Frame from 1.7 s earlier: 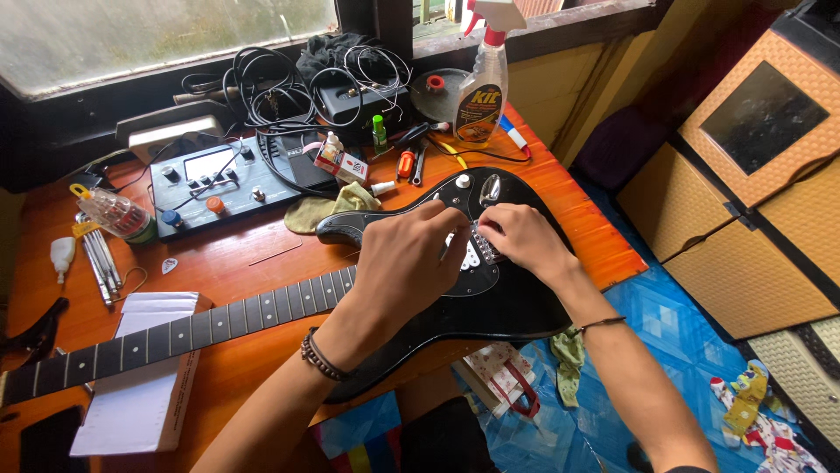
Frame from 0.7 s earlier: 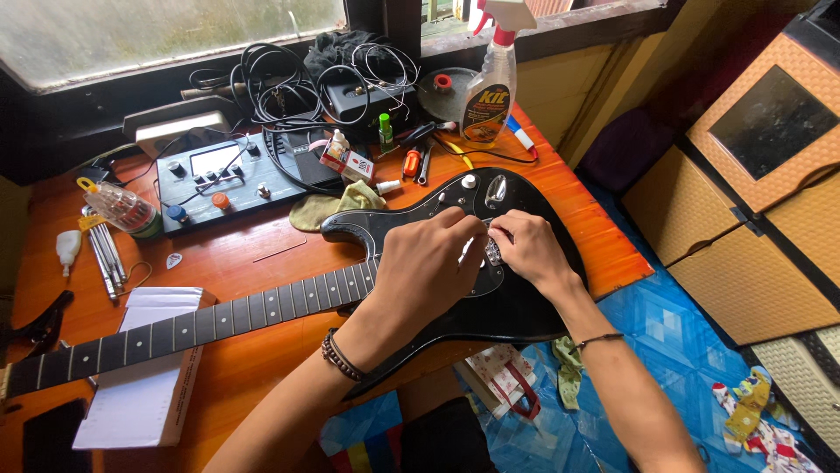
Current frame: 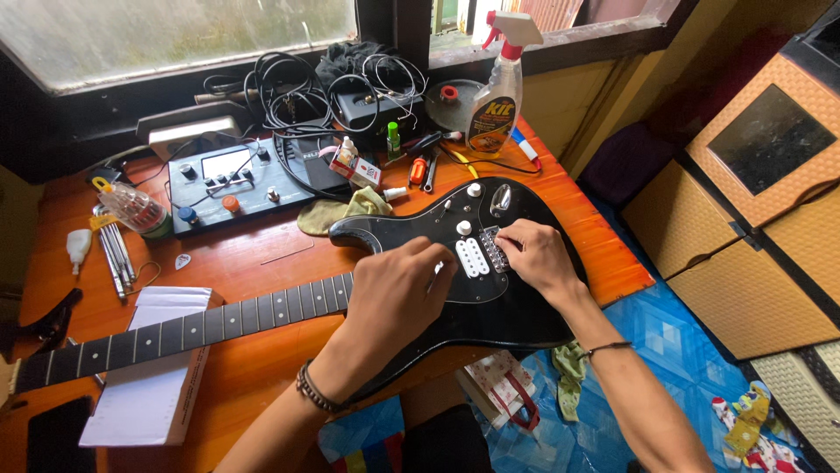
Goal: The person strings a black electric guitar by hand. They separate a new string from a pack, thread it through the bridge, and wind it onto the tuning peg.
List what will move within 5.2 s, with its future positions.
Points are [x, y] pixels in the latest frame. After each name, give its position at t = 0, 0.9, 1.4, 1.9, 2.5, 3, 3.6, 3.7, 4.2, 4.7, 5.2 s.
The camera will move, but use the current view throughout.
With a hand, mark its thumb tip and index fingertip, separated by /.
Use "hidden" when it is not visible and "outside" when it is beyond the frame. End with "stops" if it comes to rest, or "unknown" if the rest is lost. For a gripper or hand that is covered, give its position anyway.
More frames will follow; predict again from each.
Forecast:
single guitar string: [453, 258] [420, 292] [404, 301] [390, 309] [395, 275] [411, 267] [416, 264] [417, 264] [421, 261] [424, 260] [434, 262]
thin toothpick-like stick: [286, 255] [286, 255] [286, 255] [287, 262] [474, 178] [513, 230] [500, 222] [501, 222] [500, 227] hidden hidden
left hand: [449, 268]/[447, 269] [420, 302]/[416, 311] [399, 317]/[395, 328] [386, 320]/[382, 324] [386, 299]/[383, 307] [388, 273]/[386, 272] [393, 266]/[393, 270] [396, 267]/[394, 270] [403, 270]/[401, 273] [411, 273]/[409, 274] [427, 266]/[426, 271]
right hand: [498, 241]/[493, 237] [498, 236]/[489, 230] [314, 237]/[316, 237] [303, 245]/[307, 247] [480, 178]/[481, 178] [527, 222]/[523, 227] [506, 222]/[510, 230] [507, 221]/[512, 229] [506, 232]/[509, 235] [510, 231]/[506, 239] [515, 232]/[504, 237]

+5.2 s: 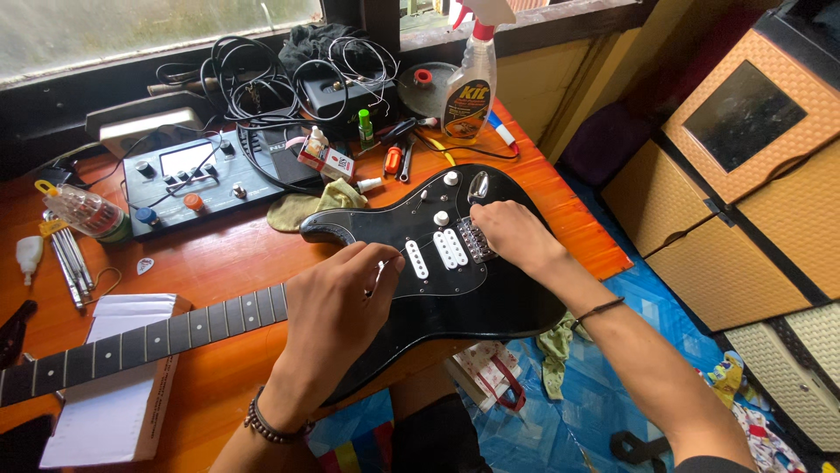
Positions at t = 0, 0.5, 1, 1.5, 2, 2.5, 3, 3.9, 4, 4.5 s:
left hand: [397, 262]/[396, 266] [405, 274]/[403, 278] [407, 280]/[406, 280] [405, 276]/[401, 286] [407, 277]/[406, 278] [400, 280]/[400, 281] [406, 279]/[402, 284] [389, 199]/[392, 197] [385, 171]/[392, 181] [403, 151]/[405, 166]
right hand: [492, 219]/[482, 224] [486, 219]/[481, 224] [481, 221]/[481, 222] [487, 220]/[491, 231] [469, 227]/[471, 221] [461, 152]/[462, 152] [444, 157]/[460, 148] [474, 218]/[474, 209] [474, 213]/[471, 208] [483, 201]/[477, 204]

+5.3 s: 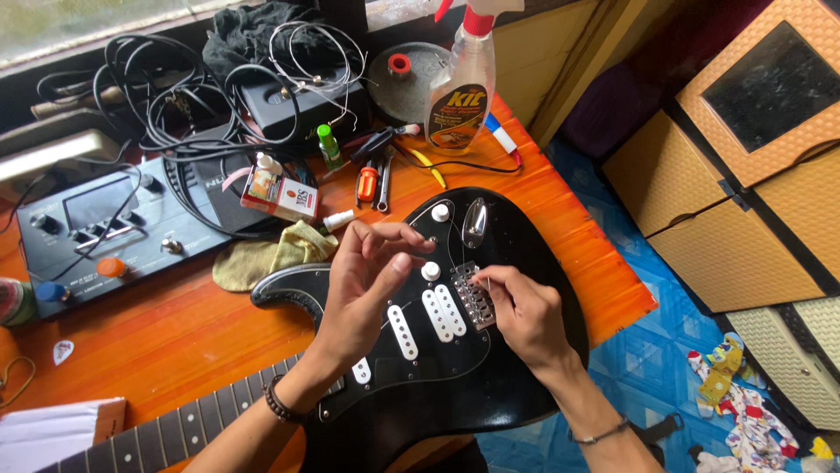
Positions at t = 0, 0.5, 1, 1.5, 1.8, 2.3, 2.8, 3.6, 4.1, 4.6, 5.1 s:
single guitar string: [386, 325] [462, 279] [473, 276] [470, 284] [474, 282] [458, 291] [455, 290] [458, 277] [466, 271] [480, 263] [453, 256]
thin toothpick-like stick: [474, 280] [477, 282] [497, 285] [492, 285] [496, 287] [504, 290] [491, 285] [484, 284] hidden hidden hidden
left hand: [406, 258]/[377, 258] [463, 277]/[429, 260] [469, 288]/[482, 271] [470, 306]/[479, 287] [475, 297]/[484, 302] [469, 280]/[477, 284] [469, 279]/[477, 278] [468, 279]/[477, 271] [488, 288]/[497, 274] [475, 286]/[490, 284] [451, 283]/[466, 287]
right hand: [483, 274]/[473, 276] [483, 272]/[472, 280] [494, 278]/[485, 282] [493, 278]/[483, 281] [492, 278]/[484, 280] [500, 279]/[491, 280] [490, 276]/[480, 278] [484, 279]/[476, 284] [482, 281]/[480, 278] [487, 212]/[470, 199] [439, 197]/[439, 177]

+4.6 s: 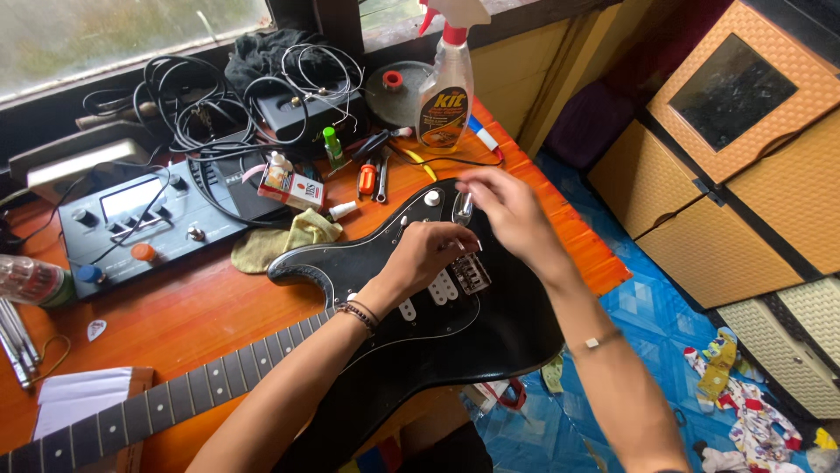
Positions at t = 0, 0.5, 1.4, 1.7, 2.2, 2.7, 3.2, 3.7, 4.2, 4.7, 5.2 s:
single guitar string: [470, 239] [443, 235] [454, 247] [465, 257] [455, 255] [458, 287] [487, 311] [452, 306] [459, 298] [463, 311] [460, 305]
left hand: [464, 248]/[477, 245] [444, 253]/[457, 255] [455, 257]/[460, 258] [459, 257]/[476, 248] [458, 261]/[466, 252] [458, 263]/[462, 268] [458, 276]/[472, 279] [456, 266]/[465, 263] [458, 268]/[466, 264] [460, 273]/[469, 274] [459, 267]/[469, 267]
right hand: [471, 184]/[457, 176] [429, 162]/[429, 155] [437, 163]/[439, 173] [458, 185]/[470, 190] [464, 240]/[465, 243] [464, 235]/[464, 238] [471, 240]/[469, 239] [474, 235]/[466, 238] [475, 240]/[468, 242] [482, 239]/[477, 237] [482, 238]/[469, 236]

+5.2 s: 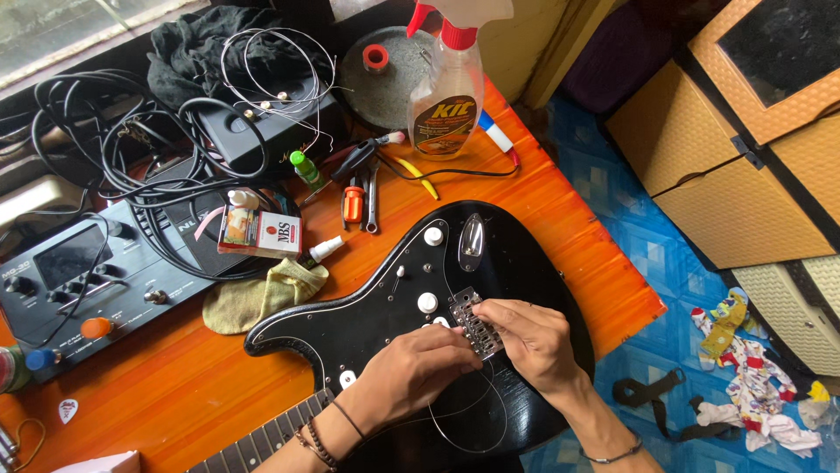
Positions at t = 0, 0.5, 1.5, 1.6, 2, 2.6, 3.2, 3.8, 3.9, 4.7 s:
single guitar string: [469, 418] [460, 421] outside outside hidden outside outside outside outside outside
left hand: [467, 369]/[479, 366] [466, 366]/[478, 364] [482, 313]/[490, 300] [486, 317]/[493, 304] [492, 326]/[496, 316] [484, 325]/[487, 315] [474, 317]/[478, 308] [466, 311]/[474, 306] [461, 307]/[472, 303] [476, 328]/[475, 318]
right hand: [495, 312]/[478, 308] [495, 315]/[479, 310] [488, 305]/[478, 302] [485, 310]/[474, 307] [499, 333]/[488, 328] [481, 303]/[478, 329] [478, 313]/[492, 340] [473, 316]/[491, 343] [474, 311]/[490, 337] [561, 331]/[570, 360]

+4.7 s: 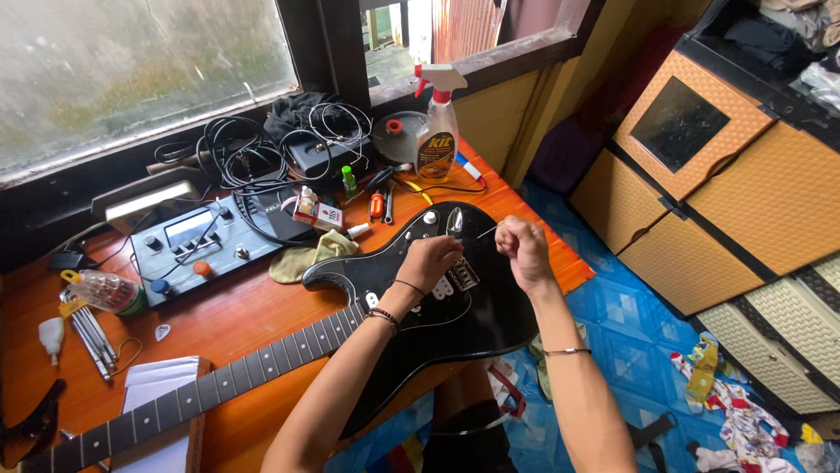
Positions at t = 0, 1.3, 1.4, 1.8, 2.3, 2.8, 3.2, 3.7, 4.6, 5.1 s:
black electric guitar: [379, 309] [379, 309] [379, 309] [379, 309] [379, 309] [378, 300] [376, 298] [371, 286] stops
single guitar string: [462, 252] outside outside outside outside outside outside outside outside [477, 395]
thin toothpick-like stick: [488, 231] [405, 236] [402, 237] [387, 245] [369, 255] hidden hidden hidden hidden hidden
left hand: [462, 254]/[461, 248] [402, 307]/[378, 303] [388, 302]/[373, 308] [346, 324]/[343, 317] [385, 367]/[379, 363] [399, 384]/[410, 351] [398, 369]/[408, 344] [390, 368]/[396, 332] [375, 375]/[389, 320] [377, 379]/[392, 318]
right hand: [504, 222]/[513, 242] [404, 222]/[416, 227] [381, 225]/[392, 228] [349, 248]/[364, 248] [405, 238]/[404, 235] [528, 369]/[529, 332] [544, 348]/[515, 317] [557, 320]/[529, 290] [468, 266]/[450, 235] [443, 237]/[440, 234]

